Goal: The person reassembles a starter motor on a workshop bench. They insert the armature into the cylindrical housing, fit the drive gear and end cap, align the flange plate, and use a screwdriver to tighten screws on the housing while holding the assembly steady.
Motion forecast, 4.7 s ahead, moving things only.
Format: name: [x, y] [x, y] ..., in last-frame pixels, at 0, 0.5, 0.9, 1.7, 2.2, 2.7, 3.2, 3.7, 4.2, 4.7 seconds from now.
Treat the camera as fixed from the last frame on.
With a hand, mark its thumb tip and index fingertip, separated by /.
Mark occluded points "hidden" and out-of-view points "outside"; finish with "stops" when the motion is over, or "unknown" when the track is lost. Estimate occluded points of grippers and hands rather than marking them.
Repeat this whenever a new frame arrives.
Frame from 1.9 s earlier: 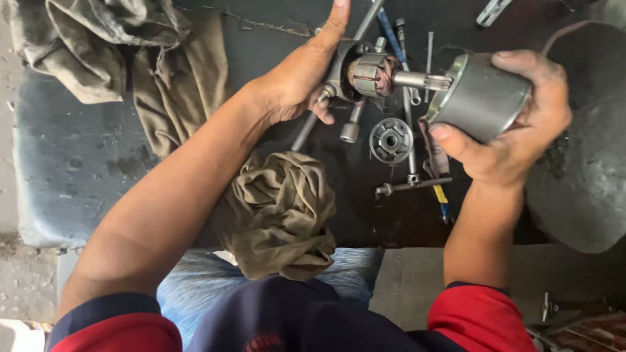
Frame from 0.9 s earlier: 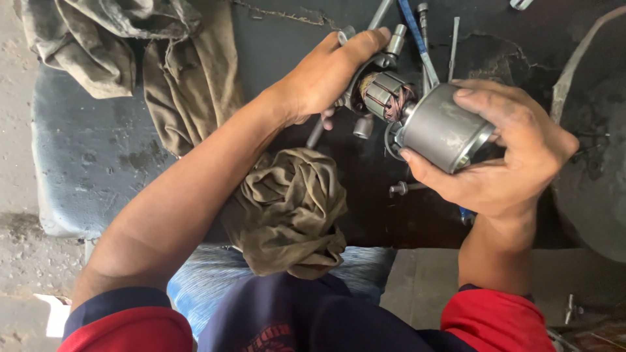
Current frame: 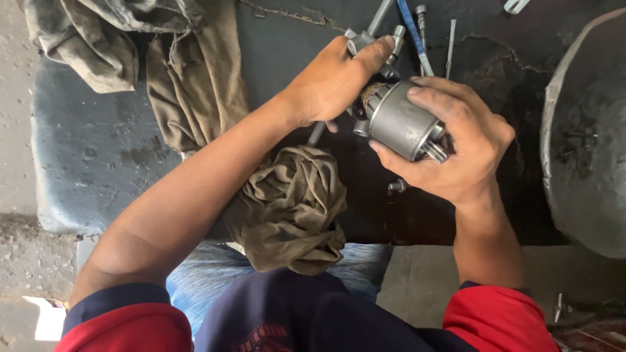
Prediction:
cylindrical metal motor housing: [406, 121] [401, 116] [391, 109] [391, 80] [388, 81] [412, 57] [416, 63] [435, 96] [431, 101] [415, 130]
armature with shaft and end cap: [377, 99] [375, 97] [381, 90] [361, 79] [353, 80] [378, 78] [373, 74] [384, 92] [379, 92] [363, 115]
left hand: [388, 40]/[358, 59] [381, 36]/[367, 69] [376, 31]/[371, 64] outside/[376, 86] outside/[375, 70] [361, 2]/[381, 102] [369, 13]/[391, 89] [406, 47]/[400, 101] [396, 45]/[389, 98] [386, 64]/[387, 123]
right hand: [375, 138]/[416, 93] [370, 133]/[409, 85] [369, 129]/[396, 86] [379, 124]/[421, 27] [376, 125]/[415, 37] [426, 92]/outside [451, 132]/outside [414, 136]/[452, 57] [404, 140]/[455, 58] [381, 157]/[443, 85]

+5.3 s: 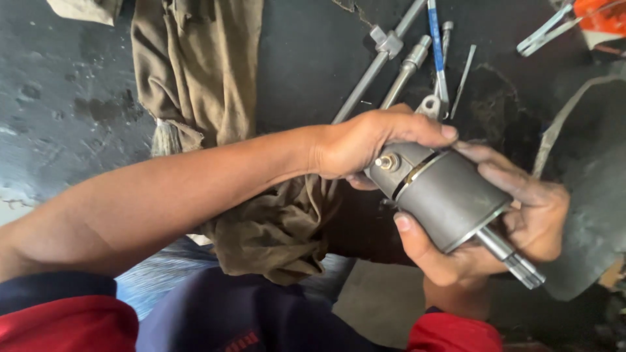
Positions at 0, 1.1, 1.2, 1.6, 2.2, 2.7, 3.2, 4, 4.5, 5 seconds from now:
cylindrical metal motor housing: [453, 199] [447, 181] [450, 177] [453, 125] [442, 143] [398, 81] [329, 7] [390, 51] [378, 41] [397, 49]
armature with shaft and end cap: [403, 164] [410, 151] [411, 150] [400, 112] [392, 125] [415, 71] outside [401, 42] [388, 33] [411, 38]
left hand: [447, 128]/[424, 177] [443, 108]/[421, 167] [442, 106]/[408, 165] [426, 50]/[428, 118] [435, 80]/[432, 147] [385, 20]/[406, 96] outside/[340, 62] outside/[398, 86] outside/[386, 86] outside/[418, 68]
right hand: [417, 211]/[502, 168] [401, 195]/[481, 146] [409, 192]/[484, 143] [461, 236]/[584, 85] [458, 207]/[507, 107] outside [544, 257]/[551, 256] [508, 202]/[510, 197] [493, 206]/[501, 204] [531, 207]/[537, 202]

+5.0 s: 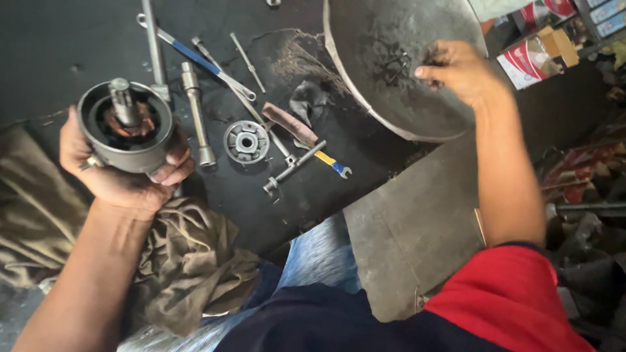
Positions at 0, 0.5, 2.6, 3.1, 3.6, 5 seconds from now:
cylindrical metal motor housing: [127, 127] [53, 137] hidden hidden hidden hidden
armature with shaft and end cap: [127, 114] [50, 118] hidden hidden hidden hidden
olive-brown rag: [176, 264] [176, 264] [149, 263] [140, 272] [147, 274] [154, 260]
left hand: [66, 110]/[146, 124] outside/[66, 127] unknown
right hand: [418, 72]/[420, 64] [224, 178]/[214, 166] [171, 263]/[148, 264] [157, 268]/[135, 267] [150, 255]/[136, 255] [206, 271]/[187, 267]

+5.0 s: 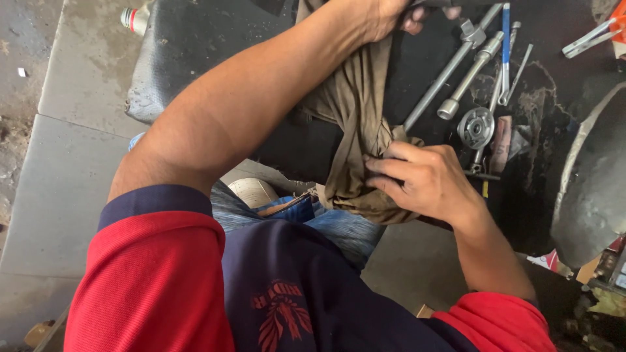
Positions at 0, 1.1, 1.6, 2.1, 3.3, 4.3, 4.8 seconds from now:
armature with shaft and end cap: hidden hidden hidden hidden [494, 2] [497, 0] outside
thin dark washer: hidden [409, 141] hidden hidden outside outside [470, 66]
right hand: [374, 180]/[372, 164] [426, 142]/[422, 132] [370, 128]/[371, 117] [361, 145]/[370, 138] [608, 7]/outside [574, 18]/outside [325, 233]/[328, 204]

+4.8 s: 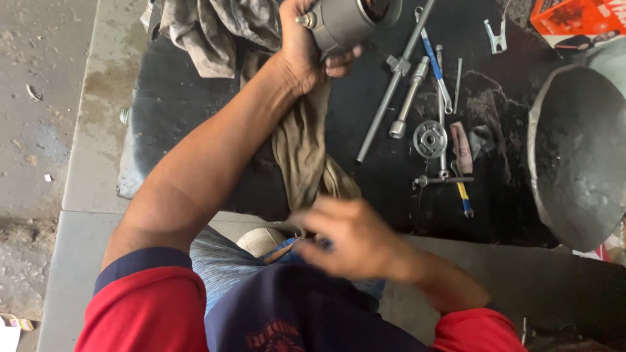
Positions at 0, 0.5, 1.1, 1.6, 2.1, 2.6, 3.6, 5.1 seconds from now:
cylindrical metal motor housing: [357, 15] [350, 14] [336, 29] [335, 33] [334, 34] [335, 38] [343, 36] [356, 78]
armature with shaft and end cap: [331, 34] [322, 28] [322, 38] hidden hidden hidden hidden [330, 97]
olive-brown rag: [305, 156] [305, 156] [305, 156] [305, 156] [305, 156] [305, 156] [317, 152] [329, 171]
thin dark washer: [372, 86] [342, 127] [345, 108] [346, 116] hidden hidden hidden hidden
left hand: outside/[359, 27] outside/[350, 21] outside/[346, 27] [325, 4]/[342, 33] [328, 8]/[342, 31] [335, 14]/[345, 35] [335, 9]/[353, 32] [317, 60]/[352, 85]
right hand: [295, 253]/[294, 227] [344, 134]/[334, 101] [357, 112]/[354, 100] [367, 112]/[367, 95] [334, 124]/[338, 107] [320, 150]/[317, 140] [370, 137]/[362, 130] [368, 162]/[362, 152]

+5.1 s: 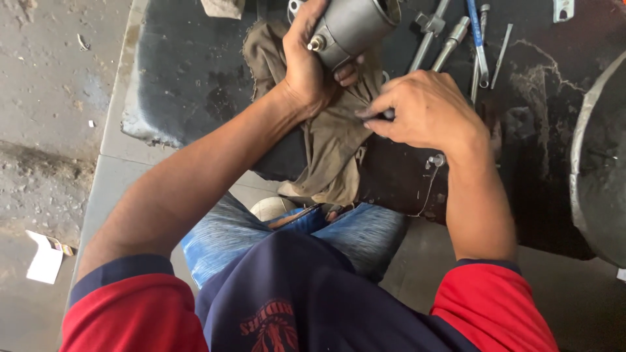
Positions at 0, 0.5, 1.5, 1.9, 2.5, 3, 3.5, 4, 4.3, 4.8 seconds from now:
cylindrical metal motor housing: [362, 20] [381, 5] [387, 2] [390, 3] [397, 2] [394, 5] [398, 7] [402, 12] [400, 14] [387, 2]
armature with shaft and end cap: [331, 44] [340, 28] [347, 15] [349, 19] [354, 19] [352, 20] [355, 19] [359, 21] [356, 26] [346, 17]
olive-brown rag: [328, 132] [325, 116] [330, 115] [328, 112] [320, 114] [332, 115] [319, 112] [323, 111] [321, 112] [328, 111]
left hand: outside/[359, 30] outside/[376, 22] outside/[374, 26] outside/[385, 15] outside/[383, 15] outside/[387, 20] outside/[390, 3] outside/[390, 8] outside/[392, 13] outside/[381, 7]
right hand: [373, 126]/[368, 113] [370, 124]/[364, 113] [361, 154]/[359, 143] [371, 149]/[368, 140] [334, 115]/[333, 104] [364, 171]/[358, 155] [320, 121]/[321, 107] [324, 170]/[322, 157] [328, 177]/[320, 159] [372, 129]/[366, 121]

